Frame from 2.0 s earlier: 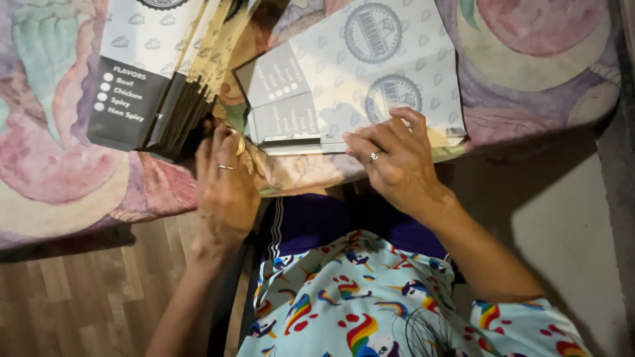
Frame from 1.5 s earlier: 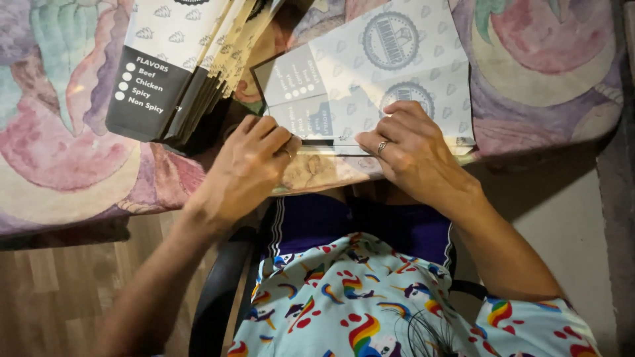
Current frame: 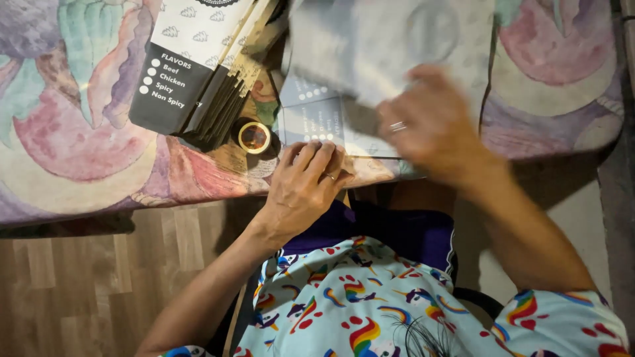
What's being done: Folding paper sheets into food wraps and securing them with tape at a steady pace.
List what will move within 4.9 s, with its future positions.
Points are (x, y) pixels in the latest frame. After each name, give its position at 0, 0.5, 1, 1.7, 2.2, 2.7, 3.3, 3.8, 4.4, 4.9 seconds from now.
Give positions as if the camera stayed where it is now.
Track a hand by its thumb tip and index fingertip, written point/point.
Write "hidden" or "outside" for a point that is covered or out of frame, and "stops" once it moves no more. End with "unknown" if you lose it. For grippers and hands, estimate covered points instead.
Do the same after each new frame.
printed shawarma wrapper sheet: (387, 74) (382, 86) (378, 89) (383, 107) (383, 108) (385, 110) stops
left hand: (351, 170)/(338, 152) (364, 158)/(343, 121) (366, 163)/(344, 120) (364, 158)/(337, 152) (331, 130)/(331, 121) (325, 114)/(325, 120) (324, 111)/(325, 122) (337, 122)/(335, 126) (343, 127)/(343, 134) (356, 141)/(376, 124)
right hand: (389, 103)/(396, 127) (367, 118)/(367, 117) (364, 26)/(365, 21) (355, 125)/(361, 123) (352, 124)/(357, 125) (416, 145)/(415, 143) (438, 151)/(438, 151) (441, 144)/(442, 144) (448, 151)/(446, 151) (465, 161)/(430, 149)

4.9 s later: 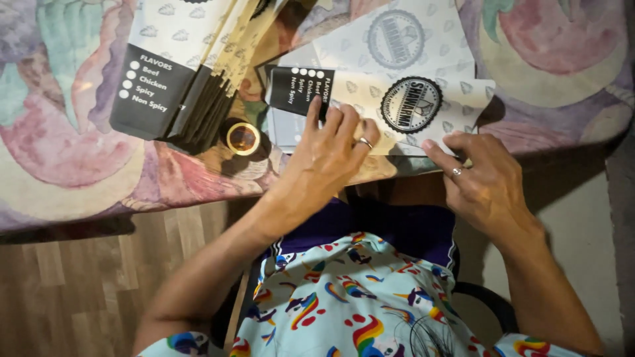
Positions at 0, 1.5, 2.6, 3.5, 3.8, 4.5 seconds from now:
small tape roll: (242, 138) (242, 138) (242, 138) (349, 83) hidden hidden
left hand: (348, 140)/(367, 122) (296, 111)/(301, 109) (374, 182)/(369, 123) (372, 178)/(367, 128) (371, 171)/(369, 141) (374, 170)/(368, 130)
right hand: (462, 158)/(425, 146) (434, 147)/(434, 147) (408, 139)/(409, 136) (345, 100)/(331, 81) (280, 93)/(259, 75) (318, 90)/(301, 76)

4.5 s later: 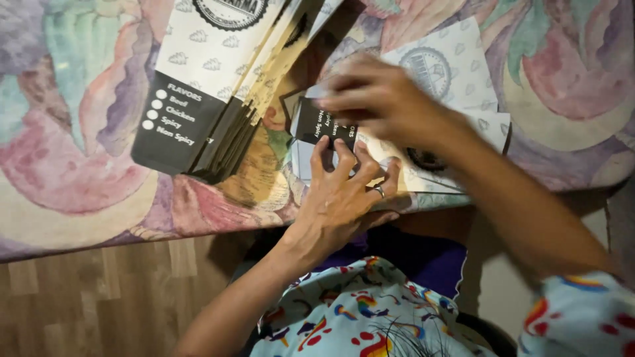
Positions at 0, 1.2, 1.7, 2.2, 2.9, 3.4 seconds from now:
printed shawarma wrapper sheet: (402, 144) (391, 137) (404, 142) (402, 135) (404, 138) (403, 142)
small tape roll: hidden (471, 111) (497, 113) (521, 114) (482, 171) hidden
left hand: (397, 204)/(394, 165) (391, 206)/(389, 156) (391, 208)/(386, 168) (395, 214)/(398, 158) (362, 166)/(404, 156) (368, 170)/(380, 163)
right hand: (342, 119)/(327, 106) (460, 125)/(461, 105) (297, 106)/(274, 105) (513, 123)/(522, 103) (469, 174)/(478, 160) (301, 111)/(294, 104)

